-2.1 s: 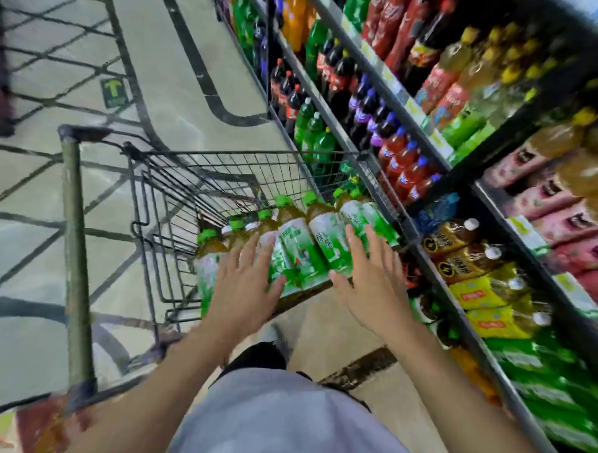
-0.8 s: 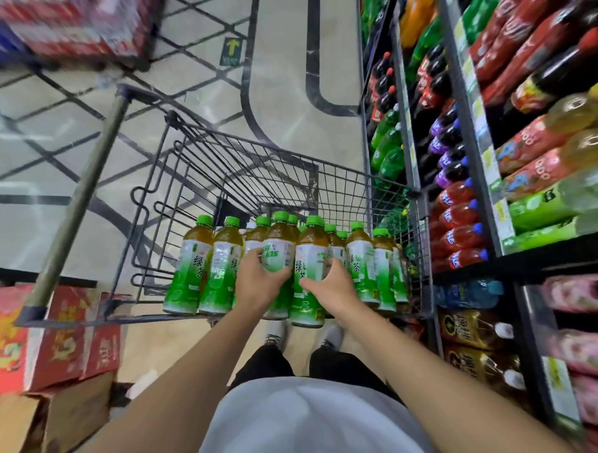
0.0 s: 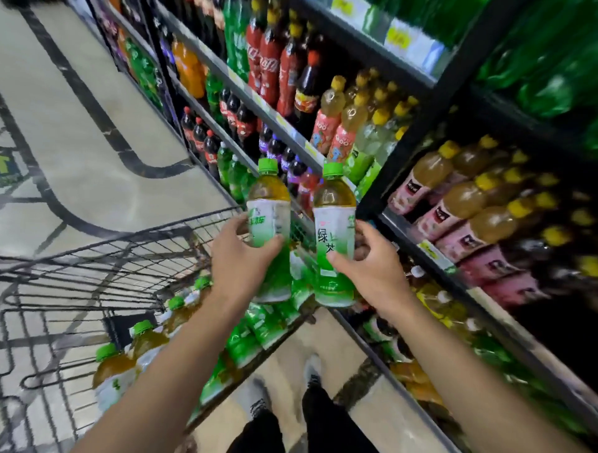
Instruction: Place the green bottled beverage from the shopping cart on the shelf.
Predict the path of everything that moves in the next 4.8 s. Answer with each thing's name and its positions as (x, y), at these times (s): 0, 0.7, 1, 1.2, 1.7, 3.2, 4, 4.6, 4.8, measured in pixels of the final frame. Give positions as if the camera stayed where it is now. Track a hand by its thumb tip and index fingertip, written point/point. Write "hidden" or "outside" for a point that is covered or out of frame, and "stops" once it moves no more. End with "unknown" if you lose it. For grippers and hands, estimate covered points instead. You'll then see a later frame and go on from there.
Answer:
green tea bottle: (269, 230) outside hidden hidden hidden hidden hidden hidden hidden
green tea bottle: (334, 234) outside hidden hidden hidden hidden hidden hidden hidden
left hand: (287, 236)/(255, 216) outside unknown
right hand: (327, 256)/(338, 225) outside unknown

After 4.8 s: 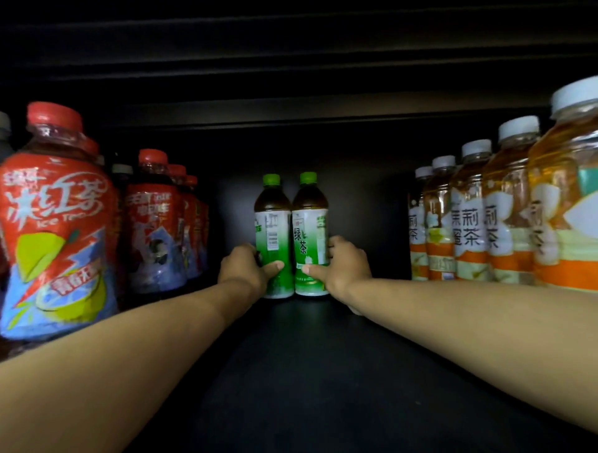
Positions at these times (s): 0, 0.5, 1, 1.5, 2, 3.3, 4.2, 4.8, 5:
green tea bottle: (274, 236) (271, 227) (255, 286) stops
green tea bottle: (310, 234) (311, 230) (306, 246) stops
left hand: (280, 264)/(265, 259) (312, 299)/(286, 256) outside/(252, 254) unknown
right hand: (300, 272)/(318, 253) (303, 305)/(319, 246) outside/(302, 317) unknown

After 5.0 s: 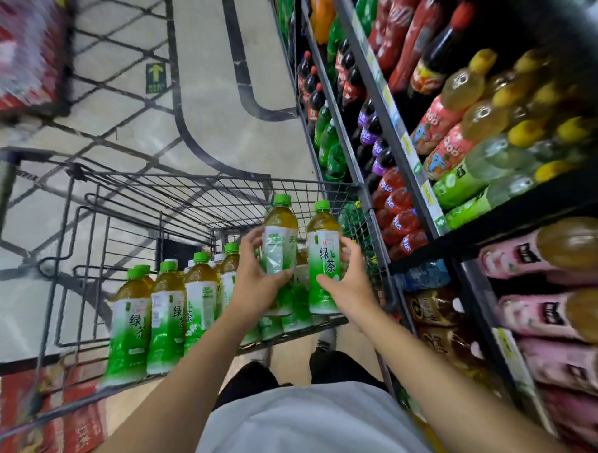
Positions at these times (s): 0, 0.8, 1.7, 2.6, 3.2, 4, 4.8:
green tea bottle: (278, 254) (339, 272) hidden hidden hidden hidden hidden
green tea bottle: (323, 257) (412, 329) hidden hidden hidden hidden hidden
left hand: (294, 273)/(268, 231) (337, 312)/(342, 234) unknown
right hand: (321, 279)/(339, 240) (379, 348)/(459, 336) unknown

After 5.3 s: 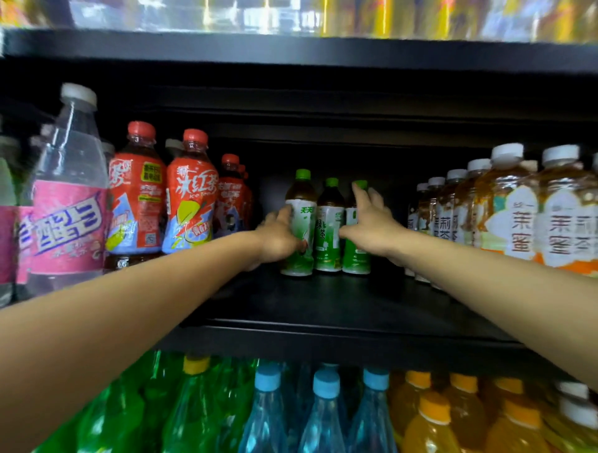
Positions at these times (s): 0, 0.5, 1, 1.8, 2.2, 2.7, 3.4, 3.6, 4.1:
left hand: (309, 244)/(292, 204) (307, 302)/(297, 213) outside unknown
right hand: (337, 230)/(355, 180) (335, 306)/(342, 221) outside unknown

